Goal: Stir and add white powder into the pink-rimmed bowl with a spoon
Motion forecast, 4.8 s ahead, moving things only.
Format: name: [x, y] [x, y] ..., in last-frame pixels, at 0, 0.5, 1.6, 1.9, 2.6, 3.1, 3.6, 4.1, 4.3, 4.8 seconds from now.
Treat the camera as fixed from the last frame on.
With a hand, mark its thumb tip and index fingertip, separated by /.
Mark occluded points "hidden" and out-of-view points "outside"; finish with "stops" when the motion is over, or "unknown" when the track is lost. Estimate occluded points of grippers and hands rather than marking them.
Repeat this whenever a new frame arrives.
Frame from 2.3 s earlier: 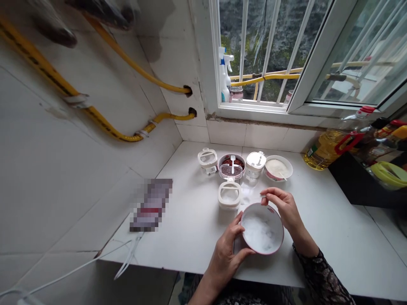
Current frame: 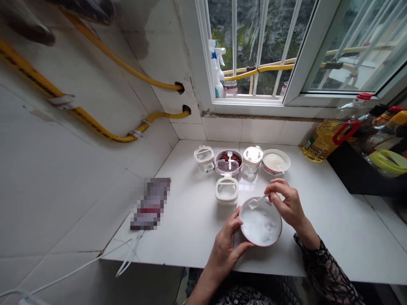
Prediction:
small white plastic spoon: [259, 200] [259, 206] [240, 192] [257, 199] [258, 204] [246, 186] [252, 192] [252, 209] [253, 209] [258, 206]
right hand: [271, 191]/[265, 197] [268, 196]/[263, 202] [252, 195]/[241, 196] [269, 191]/[262, 195] [268, 195]/[264, 200] [260, 187]/[253, 185] [265, 190]/[258, 191] [260, 202]/[254, 208] [262, 202]/[255, 209] [268, 194]/[263, 198]

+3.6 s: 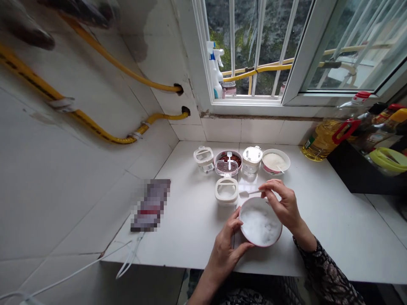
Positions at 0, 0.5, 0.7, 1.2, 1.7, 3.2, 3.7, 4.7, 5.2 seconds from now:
small white plastic spoon: [252, 192] [252, 209] [253, 209] [258, 206] [246, 187] [255, 212] [256, 201] [252, 211] [257, 208]
right hand: [265, 189]/[257, 191] [260, 202]/[254, 208] [262, 202]/[255, 209] [268, 194]/[263, 198] [260, 186]/[255, 186] [263, 202]/[258, 210] [265, 191]/[262, 194] [258, 203]/[254, 210] [267, 196]/[263, 202]

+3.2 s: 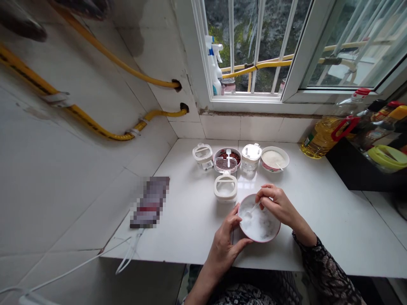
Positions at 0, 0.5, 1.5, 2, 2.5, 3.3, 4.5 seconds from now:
small white plastic spoon: [254, 208] [254, 197] [250, 208] [256, 204] [250, 208] [237, 185] [254, 206]
right hand: [262, 199]/[256, 206] [264, 188]/[261, 191] [257, 200]/[253, 206] [266, 193]/[261, 199] [258, 200]/[254, 207] [251, 188]/[242, 191] [262, 196]/[258, 202]

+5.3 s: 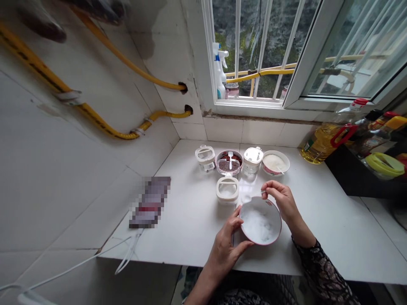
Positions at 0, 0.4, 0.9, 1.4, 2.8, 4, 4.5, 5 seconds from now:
small white plastic spoon: [254, 197] [239, 188] [252, 211] [258, 205] [251, 209] [237, 191] [252, 213] [257, 207]
right hand: [265, 188]/[262, 191] [253, 190]/[243, 193] [258, 202]/[254, 210] [267, 194]/[263, 198] [258, 200]/[254, 206] [251, 193]/[240, 196] [259, 204]/[255, 211] [267, 196]/[263, 201]

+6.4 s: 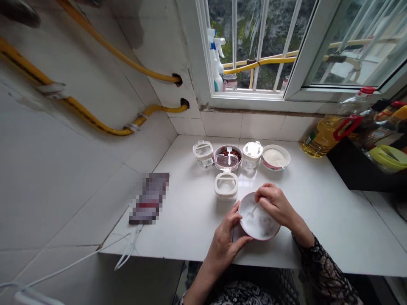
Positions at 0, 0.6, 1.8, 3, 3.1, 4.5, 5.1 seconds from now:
small white plastic spoon: [254, 208] [254, 208] [240, 183] [255, 203] [255, 203] [251, 204] [256, 202]
right hand: [261, 199]/[258, 206] [260, 197]/[257, 205] [257, 187]/[248, 189] [267, 193]/[262, 199] [267, 193]/[263, 197] [257, 197]/[253, 203] [267, 191]/[263, 197]

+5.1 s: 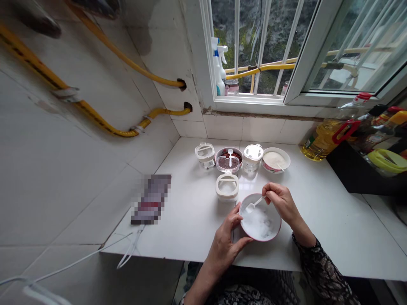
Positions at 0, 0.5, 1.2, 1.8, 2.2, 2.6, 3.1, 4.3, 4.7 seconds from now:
small white plastic spoon: [256, 203] [252, 208] [250, 185] [256, 195] [253, 207] [253, 213] [257, 207] [244, 182] [247, 186]
right hand: [267, 193]/[263, 198] [262, 199]/[258, 205] [263, 181]/[259, 183] [268, 187]/[263, 191] [262, 196]/[259, 203] [260, 203]/[256, 212] [266, 196]/[262, 204] [258, 182]/[253, 182] [262, 184]/[258, 185]

